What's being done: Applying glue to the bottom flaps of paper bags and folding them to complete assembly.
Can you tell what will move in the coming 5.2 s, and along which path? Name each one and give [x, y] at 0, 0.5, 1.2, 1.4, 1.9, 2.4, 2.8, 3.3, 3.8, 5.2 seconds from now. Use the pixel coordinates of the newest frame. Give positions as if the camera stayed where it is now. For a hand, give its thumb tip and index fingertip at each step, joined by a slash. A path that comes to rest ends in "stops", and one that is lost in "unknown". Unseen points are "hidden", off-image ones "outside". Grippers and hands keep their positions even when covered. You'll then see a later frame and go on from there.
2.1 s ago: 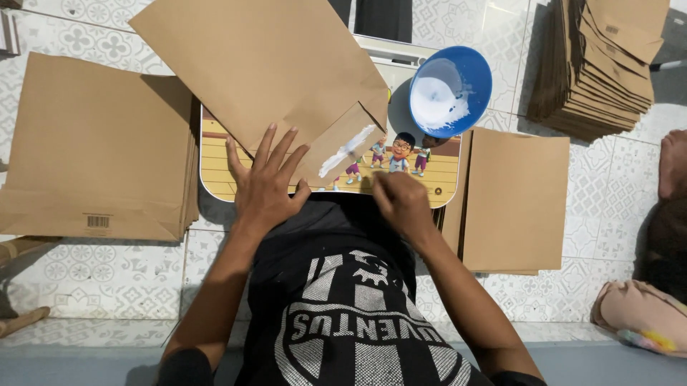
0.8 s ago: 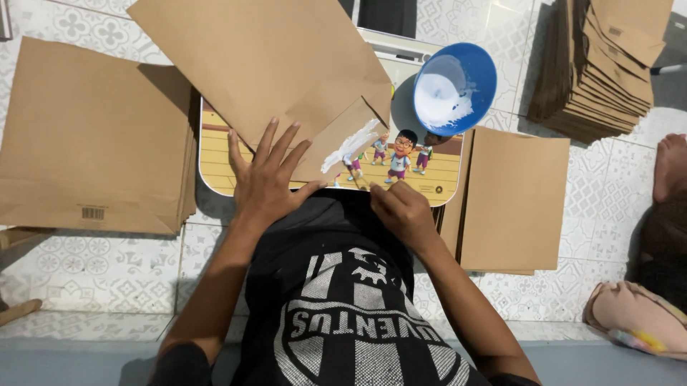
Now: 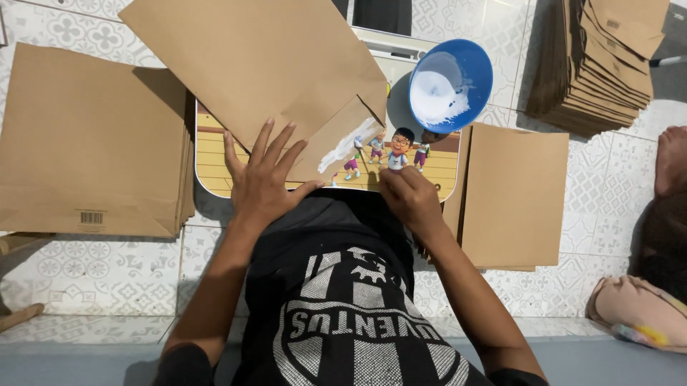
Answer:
brown paper bag: [263, 66] [264, 69] [276, 81] [277, 82] [274, 81] [272, 77] [272, 75] [272, 76] [273, 79] [268, 65]
thin glue brush: [376, 163] [385, 155] [351, 184] [353, 183] [367, 161] [363, 178] [354, 185] [364, 174] [373, 168] [394, 156]
left hand: [323, 179]/[305, 142] [322, 179]/[307, 144] [324, 181]/[305, 155] stops
right hand: [381, 175]/[382, 175] [395, 163]/[396, 166] [358, 194]/[358, 195] [365, 190]/[365, 190] [374, 170]/[374, 169] [372, 184]/[373, 184] [365, 195]/[362, 191] [373, 186]/[370, 184] [377, 180]/[376, 174] [399, 169]/[398, 166]

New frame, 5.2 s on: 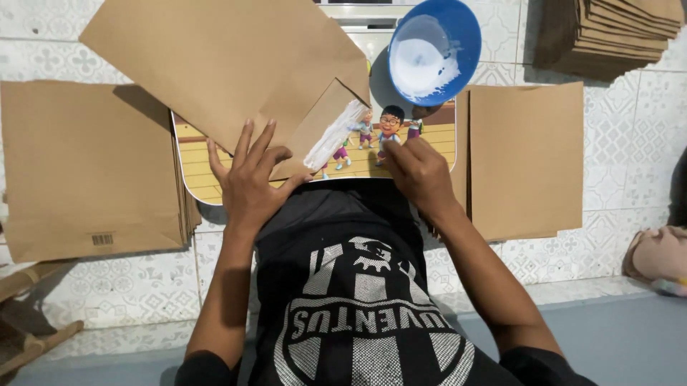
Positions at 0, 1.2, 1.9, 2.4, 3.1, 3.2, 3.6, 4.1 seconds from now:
brown paper bag: [231, 62] [233, 58] [231, 61] [231, 62] [212, 70] [208, 72] [200, 87] [199, 89]
thin glue brush: [379, 136] [388, 126] [350, 160] [398, 118] [471, 74] [467, 77] [439, 81] [460, 67]
left hand: [311, 171]/[290, 154] [314, 175]/[291, 155] [314, 175]/[289, 153] [314, 174]/[289, 152] [302, 178]/[293, 144] [304, 176]/[293, 142] [319, 169]/[299, 135] [304, 170]/[291, 134]
right hand: [387, 149]/[385, 146] [399, 135]/[396, 134] [359, 167]/[357, 161] [412, 126]/[415, 133] [486, 82]/[487, 80] [486, 88]/[485, 85] [455, 86]/[457, 84] [480, 81]/[478, 83]

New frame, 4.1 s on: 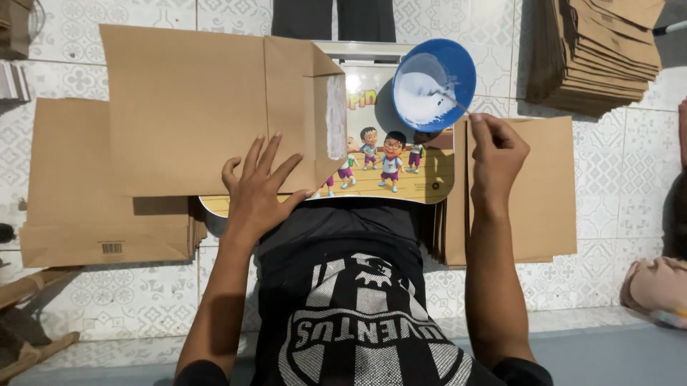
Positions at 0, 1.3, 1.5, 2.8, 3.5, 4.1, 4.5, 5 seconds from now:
thin glue brush: [457, 104] [345, 179] [346, 178] [345, 175] [336, 165] [341, 176] stops
right hand: [475, 117]/[474, 119] [361, 183]/[359, 183] [360, 184]/[357, 182] [355, 180]/[356, 177] [345, 168]/[344, 165] [350, 183]/[349, 179] [353, 189]/[351, 184] [354, 187]/[352, 183]

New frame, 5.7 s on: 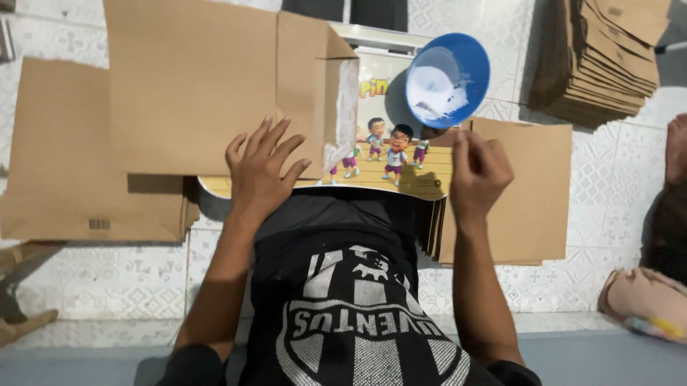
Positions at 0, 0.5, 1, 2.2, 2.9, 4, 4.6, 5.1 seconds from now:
brown paper bag: [228, 91] [237, 99] [242, 100] [229, 101] [214, 104] [229, 122] stops
thin glue brush: [447, 123] [464, 113] [469, 111] [484, 109] [429, 140] [369, 155] [366, 136] [360, 140]
left hand: [310, 159]/[304, 139] [327, 122]/[304, 79] [317, 148]/[312, 106] [328, 148]/[328, 125] [310, 157]/[322, 145] [308, 155]/[318, 136] stops
right hand: [460, 134]/[460, 133] [478, 122]/[481, 120] [483, 118]/[485, 117] [497, 109]/[497, 110] [453, 146]/[450, 143] [378, 155]/[374, 152] [380, 140]/[374, 133] [375, 148]/[370, 141]

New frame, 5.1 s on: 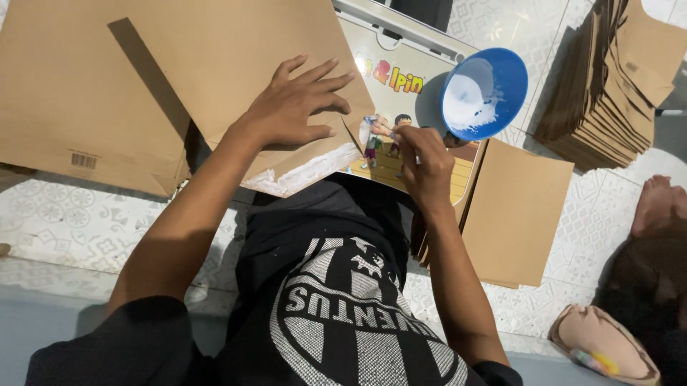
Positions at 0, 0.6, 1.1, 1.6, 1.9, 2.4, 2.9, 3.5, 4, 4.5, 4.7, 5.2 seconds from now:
brown paper bag: [252, 73] [249, 71] [252, 70] [254, 72] [253, 74] [251, 73] [255, 73] [256, 73] [257, 71] [247, 65] [247, 64] [256, 55]
thin glue brush: [386, 129] [371, 137] [385, 130] [385, 131] [383, 151] [383, 154] [381, 155] [390, 154] [393, 153] [389, 151] [394, 129] [404, 130]
right hand: [400, 140]/[397, 132] [380, 146]/[378, 139] [398, 138]/[396, 130] [401, 140]/[400, 132] [394, 155]/[393, 153] [395, 160]/[393, 156] [389, 161]/[388, 156] [407, 156]/[403, 153] [410, 156]/[405, 156] [404, 155]/[401, 152] [406, 136]/[404, 127] [416, 133]/[412, 134]

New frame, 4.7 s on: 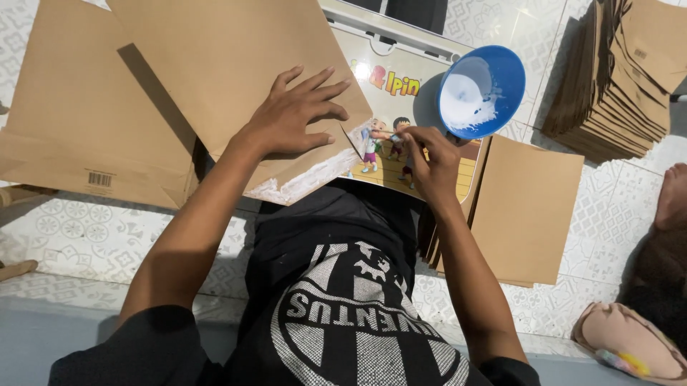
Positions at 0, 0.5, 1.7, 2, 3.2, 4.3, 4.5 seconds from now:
brown paper bag: [245, 79] [253, 70] [336, 72] [330, 78] [334, 59] [332, 39] [335, 44]
thin glue brush: [391, 132] [400, 133] [452, 152] stops
left hand: [330, 139]/[342, 122] [331, 142]/[346, 125] [240, 147]/[266, 92] [254, 161]/[266, 97] [272, 153]/[272, 105] [279, 134]/[269, 109] [278, 131]/[271, 108]
right hand: [404, 138]/[401, 130] [412, 135]/[408, 136] [498, 161]/[511, 155] [393, 215]/[393, 209] [302, 206]/[314, 163] [267, 103]/[287, 51] [279, 106]/[302, 55]

